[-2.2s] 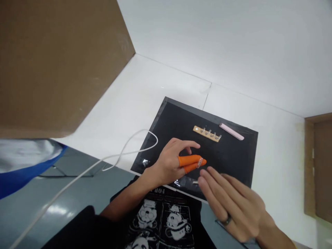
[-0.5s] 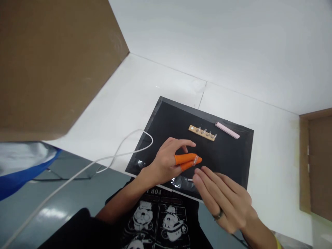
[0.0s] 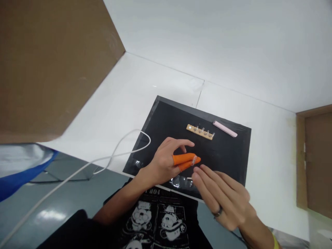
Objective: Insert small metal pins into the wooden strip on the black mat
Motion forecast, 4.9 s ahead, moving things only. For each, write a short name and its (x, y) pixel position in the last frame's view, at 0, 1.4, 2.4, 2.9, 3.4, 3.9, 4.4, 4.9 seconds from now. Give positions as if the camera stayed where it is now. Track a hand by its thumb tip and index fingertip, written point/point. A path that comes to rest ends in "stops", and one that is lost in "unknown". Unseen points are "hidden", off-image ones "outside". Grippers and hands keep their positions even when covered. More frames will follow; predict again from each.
metal pin with clear tip: (195, 160) (192, 141) (194, 126) stops
small white stick: (190, 178) (229, 142) (218, 140) stops
left hand: (194, 158)/(194, 146) (191, 140)/(193, 136) (194, 128)/(194, 124) (193, 128)/(192, 124) (194, 127)/(193, 126) (195, 131)/(196, 122) (198, 133)/(200, 127) (200, 127)/(199, 128)
right hand: (213, 176)/(203, 171) (227, 148)/(228, 144) (219, 144)/(218, 141) (218, 145)/(216, 142) (219, 146)/(218, 143) stops

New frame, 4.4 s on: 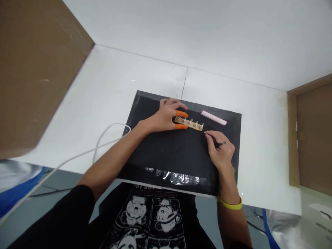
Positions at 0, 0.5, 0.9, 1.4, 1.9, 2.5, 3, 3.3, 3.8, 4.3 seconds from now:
metal pin with clear tip: (185, 121) (185, 121) (180, 130) (174, 141) (174, 141) (174, 141) (176, 140) (179, 140) (215, 159) (214, 154)
left hand: (185, 127)/(186, 120) (185, 120)/(186, 121) (181, 131)/(184, 133) (177, 141)/(175, 138) (175, 142)/(173, 137) (173, 143)/(172, 140) (174, 140)/(175, 139) (176, 139)/(177, 140) (213, 156)/(214, 154) (211, 154)/(211, 150)
right hand: (208, 136)/(205, 133) (208, 137)/(205, 134) (209, 137)/(205, 134) (207, 137)/(204, 134) (205, 137)/(202, 135) (204, 137)/(201, 135) (204, 138)/(201, 135) (204, 138)/(201, 135) (223, 132)/(224, 132) (229, 122)/(229, 127)

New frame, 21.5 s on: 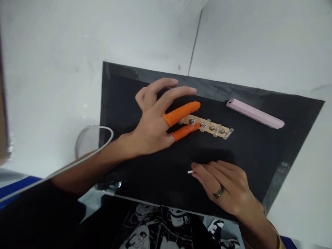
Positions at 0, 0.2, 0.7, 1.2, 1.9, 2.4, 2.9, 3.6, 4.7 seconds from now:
metal pin with clear tip: (202, 125) (202, 125) (202, 125) (202, 125) (202, 125) (202, 125) (205, 127) (218, 185) (221, 176)
small white stick: (191, 172) (194, 171) (209, 158) hidden hidden hidden hidden hidden hidden
left hand: (194, 125)/(199, 108) (194, 124)/(196, 104) (192, 125)/(190, 91) (193, 128)/(191, 108) (201, 136)/(203, 114) (205, 130)/(201, 121) (204, 130)/(201, 127) (216, 177)/(213, 174) (219, 171)/(214, 166)
right hand: (198, 173)/(193, 168) (199, 171)/(195, 166) (211, 165)/(204, 157) (212, 222)/(206, 212) outside/(224, 226) (252, 211)/(224, 177) (249, 212)/(223, 184) (247, 213)/(228, 183) unknown

